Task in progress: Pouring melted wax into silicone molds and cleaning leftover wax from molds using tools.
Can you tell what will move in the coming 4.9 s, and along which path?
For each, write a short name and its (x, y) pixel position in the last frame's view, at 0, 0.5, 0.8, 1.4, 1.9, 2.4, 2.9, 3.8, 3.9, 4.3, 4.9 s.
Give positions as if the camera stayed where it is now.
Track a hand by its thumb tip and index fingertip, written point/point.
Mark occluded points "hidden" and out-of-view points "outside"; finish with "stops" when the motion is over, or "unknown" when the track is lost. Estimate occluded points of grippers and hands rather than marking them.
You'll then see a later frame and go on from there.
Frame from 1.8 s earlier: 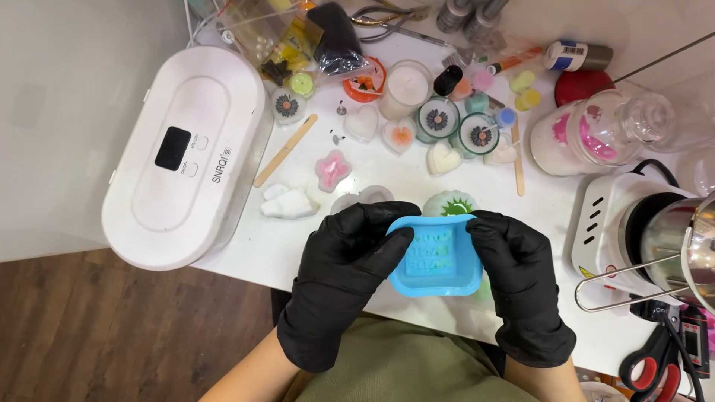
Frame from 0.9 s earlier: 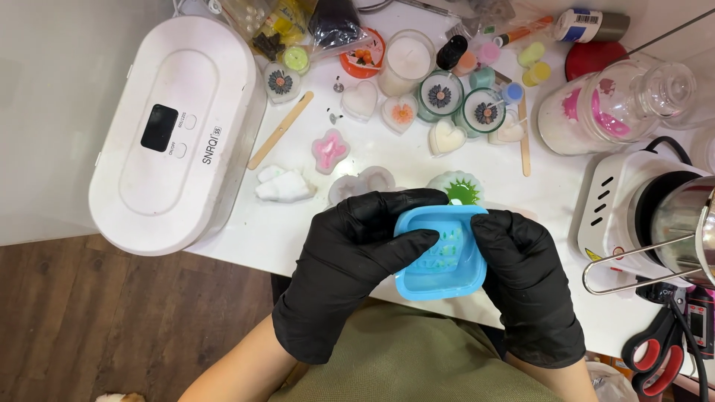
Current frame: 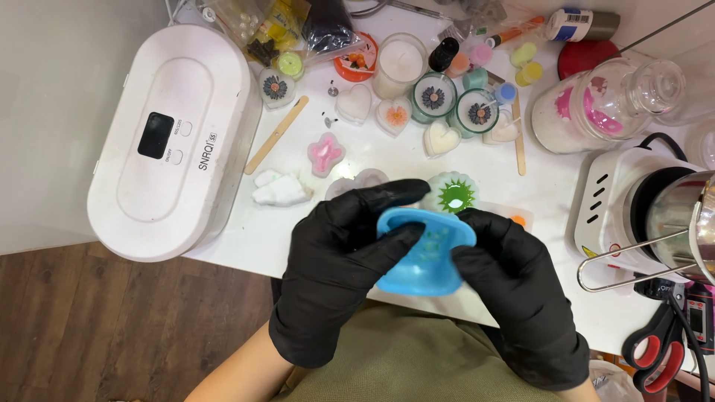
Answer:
blue square silicone mold: (425, 252) (510, 258) outside outside outside outside outside outside outside outside outside
left hand: (414, 241)/(413, 194) (483, 230)/(500, 190) outside outside outside outside outside outside outside outside outside
right hand: (466, 252)/(462, 221) (550, 279)/(567, 224) outside outside outside outside outside outside outside outside outside

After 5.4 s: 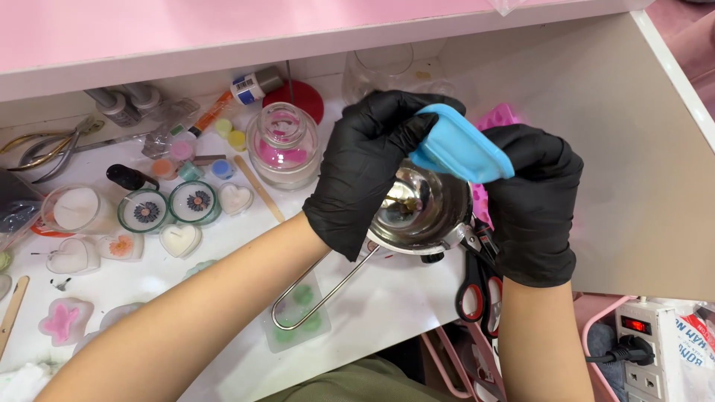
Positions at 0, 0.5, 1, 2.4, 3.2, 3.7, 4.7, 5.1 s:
blue square silicone mold: (460, 145) (478, 161) (464, 209) (427, 154) (424, 157) stops
curved metal tweezers: hidden hidden hidden hidden hidden (553, 267) (529, 228) (504, 234)
black digital probe thermometer: (487, 242) (487, 242) (487, 242) (521, 248) (499, 250) (499, 250) hidden hidden
left hand: (431, 126)/(440, 108) (442, 153)/(454, 129) (435, 190)/(461, 187) (427, 150)/(430, 143) (424, 147)/(428, 143) (422, 146)/(420, 147) (427, 157)/(427, 150) (427, 158)/(428, 150)
right hand: (477, 170)/(487, 171) (486, 152)/(491, 145) (476, 204)/(476, 197) (522, 273)/(533, 263) (511, 285)/(523, 279) (547, 306)/(551, 305) (487, 186)/(496, 187) (479, 203)/(484, 197)

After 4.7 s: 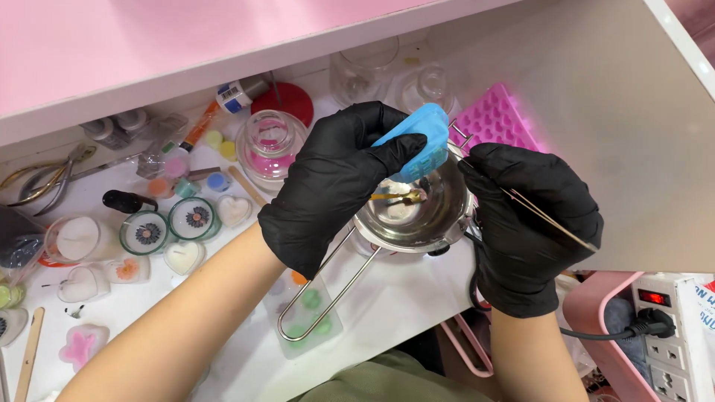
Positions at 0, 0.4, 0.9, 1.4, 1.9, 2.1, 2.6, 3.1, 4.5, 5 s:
blue square silicone mold: (419, 143) (417, 148) (412, 154) (410, 157) (410, 158) (414, 160) (413, 161) (411, 162) (411, 170) (409, 174)
curved metal tweezers: (534, 209) (508, 218) (490, 223) (490, 223) (489, 224) (506, 212) (493, 220) (493, 221) (517, 187) (516, 191)
right hand: (485, 169)/(495, 168) (479, 187)/(484, 180) (462, 188)/(465, 182) (473, 194)/(466, 190) (465, 194)/(463, 195) (477, 189)/(478, 182) (474, 199)/(467, 190) (473, 194)/(467, 190) (495, 172)/(511, 170) (495, 171)/(516, 184)

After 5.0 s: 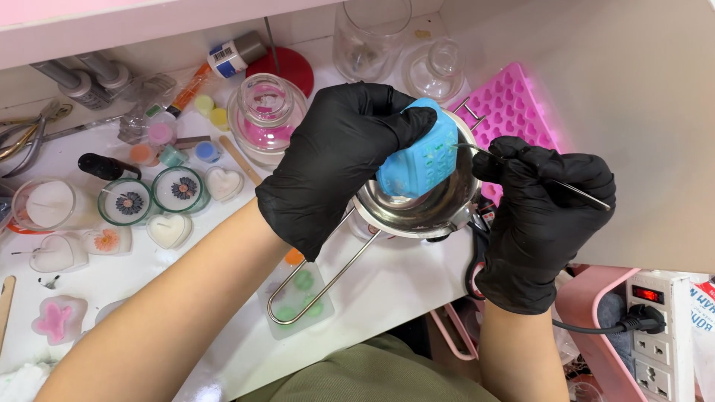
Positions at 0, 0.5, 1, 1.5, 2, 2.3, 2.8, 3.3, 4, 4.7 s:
curved metal tweezers: (536, 175) (530, 178) (529, 178) (524, 176) (521, 192) (522, 190) (518, 197) (510, 193) stops
right hand: (516, 153)/(537, 168) (511, 154)/(533, 169) (514, 155)/(537, 169) (505, 155)/(526, 172) (506, 167)/(527, 177) (505, 165)/(522, 171) (499, 168)/(521, 183) (492, 169)/(503, 178) (490, 171)/(507, 182) (490, 169)/(505, 184)

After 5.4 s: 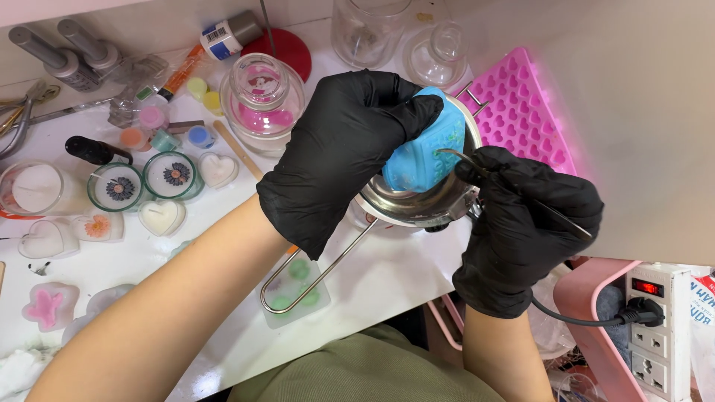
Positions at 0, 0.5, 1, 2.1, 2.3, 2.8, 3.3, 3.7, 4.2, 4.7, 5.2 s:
curved metal tweezers: (516, 189) (514, 196) (516, 197) (516, 195) (529, 202) (517, 201) (523, 202) (528, 208) (525, 215) (527, 207) (540, 201)
left hand: (434, 107)/(433, 109) (428, 104)/(428, 116) (429, 106)/(429, 118) (424, 103)/(428, 113) (424, 101)/(428, 112) (423, 97)/(425, 112) (426, 101)/(430, 115) (423, 101)/(429, 112) (421, 102)/(429, 113) stops
right hand: (501, 161)/(513, 177) (489, 163)/(486, 175) (490, 164)/(490, 169) (494, 164)/(527, 185) (506, 168)/(538, 183) (495, 174)/(505, 190) (503, 169)/(515, 187) (501, 176)/(502, 180) (494, 185)/(501, 197) (505, 178)/(511, 189) (517, 175)/(522, 185)

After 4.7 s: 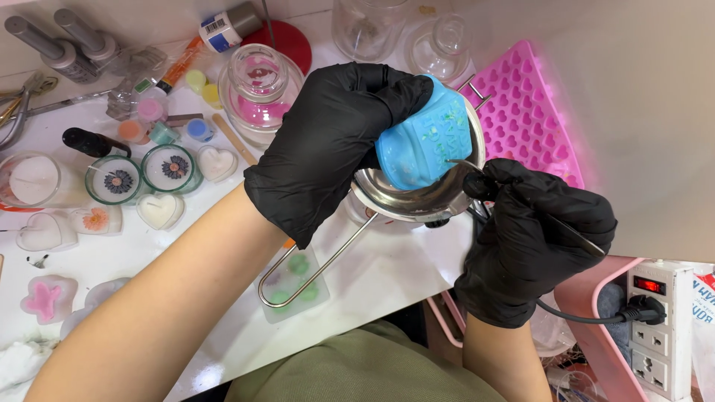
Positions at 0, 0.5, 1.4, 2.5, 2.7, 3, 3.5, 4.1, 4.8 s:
curved metal tweezers: (530, 203) (543, 197) (529, 181) (532, 196) (527, 196) (548, 192) stops
left hand: (416, 86)/(428, 105) (416, 92)/(425, 99) (425, 96)/(428, 99) (427, 109)/(428, 101) (429, 112)/(435, 101) (431, 114)/(437, 103) (437, 118)/(439, 106) (436, 119)/(441, 105) (431, 118)/(437, 103)
right hand: (507, 173)/(513, 184) (520, 170)/(525, 181) (515, 156)/(527, 173) (515, 168)/(545, 181) (507, 173)/(542, 182) (528, 155)/(541, 162) (515, 160)/(532, 170) (530, 159)/(558, 172) (527, 155)/(555, 172)

